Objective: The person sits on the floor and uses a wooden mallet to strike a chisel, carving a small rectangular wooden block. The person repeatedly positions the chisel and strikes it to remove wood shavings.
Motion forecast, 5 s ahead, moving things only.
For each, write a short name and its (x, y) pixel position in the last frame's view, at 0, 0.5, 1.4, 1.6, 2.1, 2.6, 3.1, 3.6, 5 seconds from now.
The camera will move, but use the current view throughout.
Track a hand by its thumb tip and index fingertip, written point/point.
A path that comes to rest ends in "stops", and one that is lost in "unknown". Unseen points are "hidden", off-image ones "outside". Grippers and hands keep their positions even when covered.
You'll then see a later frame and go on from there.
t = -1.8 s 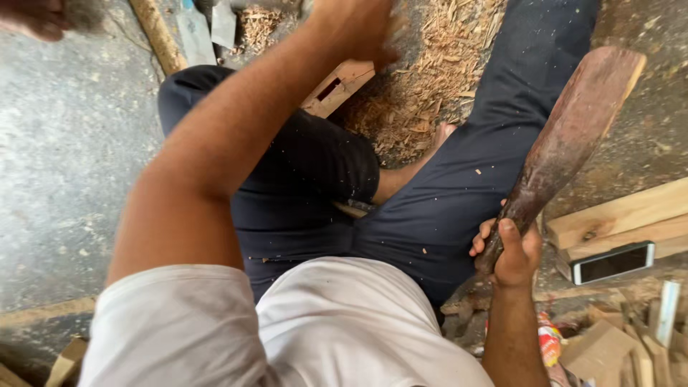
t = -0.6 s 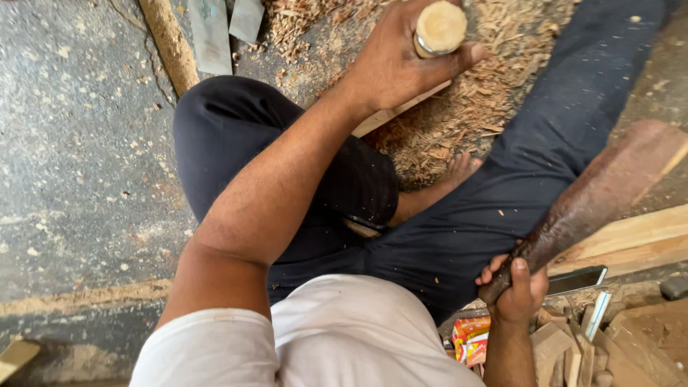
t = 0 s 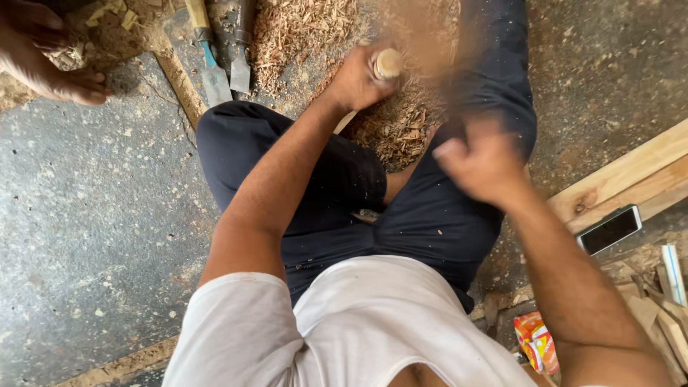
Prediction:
wooden club mallet: (441, 59) outside (498, 171) (510, 180) (546, 168) (443, 100) (418, 91) (487, 145) (685, 191)
narrow chisel with light wooden handle: (384, 67) (367, 70) (358, 64) (358, 63) (394, 90) (367, 66) (380, 74) (349, 86) (411, 60)
left hand: (401, 83)/(403, 62) (386, 83)/(387, 65) (393, 76)/(379, 69) (386, 77)/(369, 69) (403, 109)/(403, 88) (386, 89)/(392, 68) (389, 94)/(396, 56) (373, 93)/(367, 69) (428, 70)/(422, 54)
right hand: (455, 151)/(472, 117) (471, 152)/(488, 129) (470, 237)/(477, 236) (473, 247)/(484, 240) (492, 235)/(510, 223) (435, 186)/(441, 172) (430, 172)/(444, 155) (479, 216)/(490, 212) outside/(681, 155)

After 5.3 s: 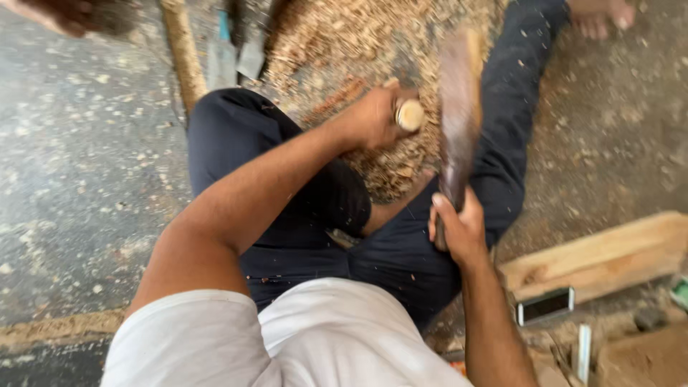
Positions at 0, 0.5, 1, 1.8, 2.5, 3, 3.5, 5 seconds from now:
wooden club mallet: (458, 124) (510, 134) (583, 148) (625, 256) (472, 217) (459, 205) (459, 218) (413, 153)
narrow chisel with light wooden handle: (405, 116) (445, 81) (401, 110) (414, 106) (373, 130) (340, 111) (386, 89) hidden
wooden block with rectangular slot: (365, 119) (365, 119) (365, 119) (365, 119) (365, 119) (316, 114) (364, 126) (364, 126)
left hand: (419, 131)/(417, 112) (449, 99)/(447, 90) (414, 131)/(413, 114) (415, 127)/(414, 107) (381, 143)/(373, 131) (333, 122)/(343, 70) (391, 96)/(379, 83) (384, 122)/(390, 106)
right hand: (444, 205)/(448, 195) (633, 216)/(648, 190) (548, 215)/(538, 194) (590, 262)/(593, 235) (440, 272)/(447, 267) (422, 258)/(426, 250) (424, 268)/(426, 263) (405, 218)/(427, 202)

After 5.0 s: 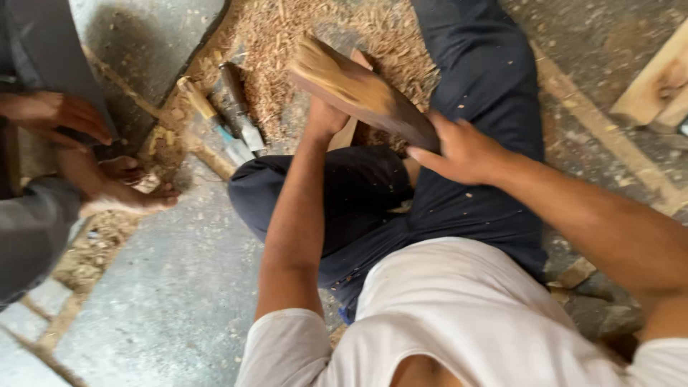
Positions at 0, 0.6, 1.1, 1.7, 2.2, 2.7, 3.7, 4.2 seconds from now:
wooden club mallet: (363, 95) (501, 109) (495, 97) (497, 89) (526, 94) (532, 91) (559, 77) (548, 77)
narrow chisel with light wooden handle: hidden (333, 84) (337, 131) (298, 82) (278, 103) stops
wide chisel with dark handle: (240, 105) (240, 105) (240, 105) (240, 105) (237, 99) (231, 92) (321, 82) (320, 81)
left hand: (359, 87)/(350, 73) (345, 119)/(343, 118) (340, 165)/(323, 138) (310, 101)/(285, 88) (243, 91)/(216, 75) (233, 69)/(225, 77) (359, 68)/(348, 78) (352, 62)/(343, 76)
right hand: (400, 147)/(420, 117) (511, 176)/(518, 173) (501, 168)/(504, 166) (503, 162)/(507, 162) (528, 164)/(529, 174) (534, 165)/(534, 170) (556, 159)/(553, 158) (550, 158)/(547, 157)

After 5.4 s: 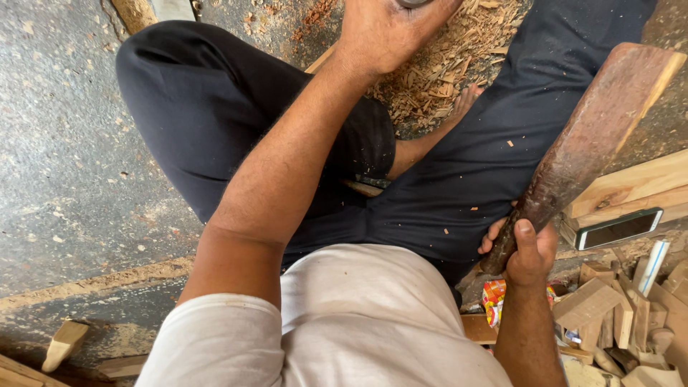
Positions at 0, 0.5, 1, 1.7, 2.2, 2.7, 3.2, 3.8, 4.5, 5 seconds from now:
wooden club mallet: (589, 145) (595, 140) outside (540, 89) (514, 8) (468, 65) (569, 105) (584, 108) (583, 107) (471, 35)
right hand: (524, 222)/(518, 206) (528, 218)/(520, 203) (613, 227)/(630, 167) (488, 169)/(588, 96) (482, 174)/(545, 94) (465, 167)/(497, 136) (518, 189)/(519, 190) (525, 196)/(528, 189) (524, 191)/(525, 184) (483, 131)/(522, 75)

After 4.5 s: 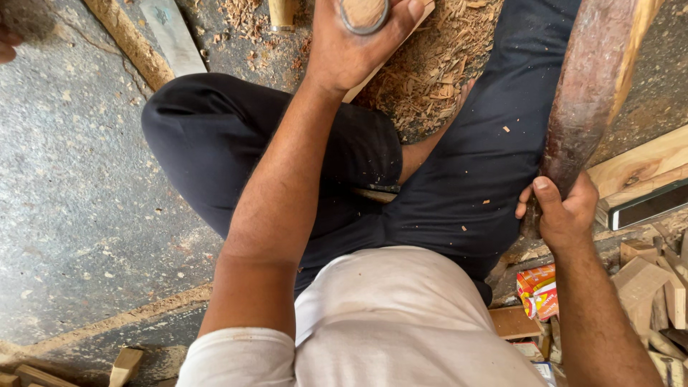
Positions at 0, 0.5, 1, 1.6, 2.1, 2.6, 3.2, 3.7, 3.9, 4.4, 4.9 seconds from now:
wooden club mallet: (589, 86) (451, 44) outside outside (468, 27) (453, 37) (532, 119) (437, 44) (505, 32) outside (546, 6)
wide chisel with dark handle: (362, 13) outside outside (375, 5) (397, 7) (391, 1) outside outside outside (385, 12) outside
left hand: (415, 10)/(401, 13) outside outside outside (440, 3)/outside (424, 8)/outside (417, 21)/outside (419, 13)/outside (427, 9)/outside (427, 5)/(403, 10) outside
right hand: (539, 179)/(541, 171) (478, 132)/(509, 73) (646, 168)/(654, 106) outside (491, 129)/(535, 48) (477, 143)/(538, 22) (519, 185)/(641, 113) (485, 158)/(528, 87) (505, 149)/(573, 76) (559, 144)/outside (503, 125)/(579, 1)

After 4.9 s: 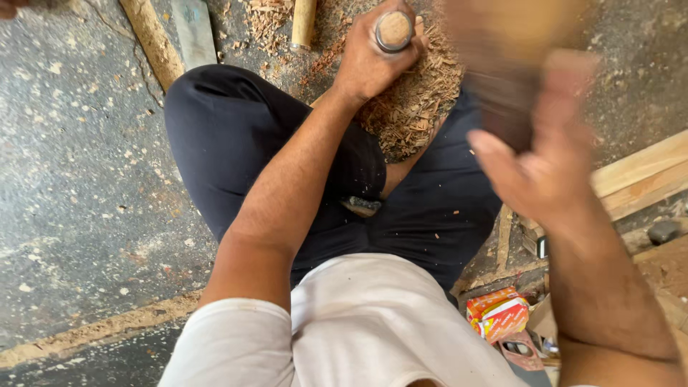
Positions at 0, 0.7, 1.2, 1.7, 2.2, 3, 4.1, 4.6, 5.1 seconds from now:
wooden club mallet: (511, 59) (476, 26) (439, 15) (442, 83) (557, 58) (442, 83) (473, 147) (487, 160) (509, 174)
wide chisel with dark handle: (393, 32) (362, 41) hidden hidden hidden hidden (283, 66) (407, 128) (406, 134)
wooden block with rectangular slot: (357, 90) (357, 90) (357, 90) (357, 90) (357, 90) (357, 90) (357, 59) (368, 82) (368, 82)
left hand: (416, 47)/(409, 33) (395, 49)/(395, 27) (381, 40)/(375, 9) (389, 21)/outside (361, 40)/(354, 9) (367, 61)/(369, 48) (351, 88)/(371, 30) (423, 156)/(445, 142) (443, 164)/(447, 147)
right hand: (477, 142)/(532, 57) (481, 169)/(554, 96) (458, 188)/(545, 139) (455, 193)/(500, 128) (512, 218)/outside (448, 200)/(506, 146) (458, 207)/(476, 175) (466, 212)/(470, 199) (483, 219)/(490, 214)

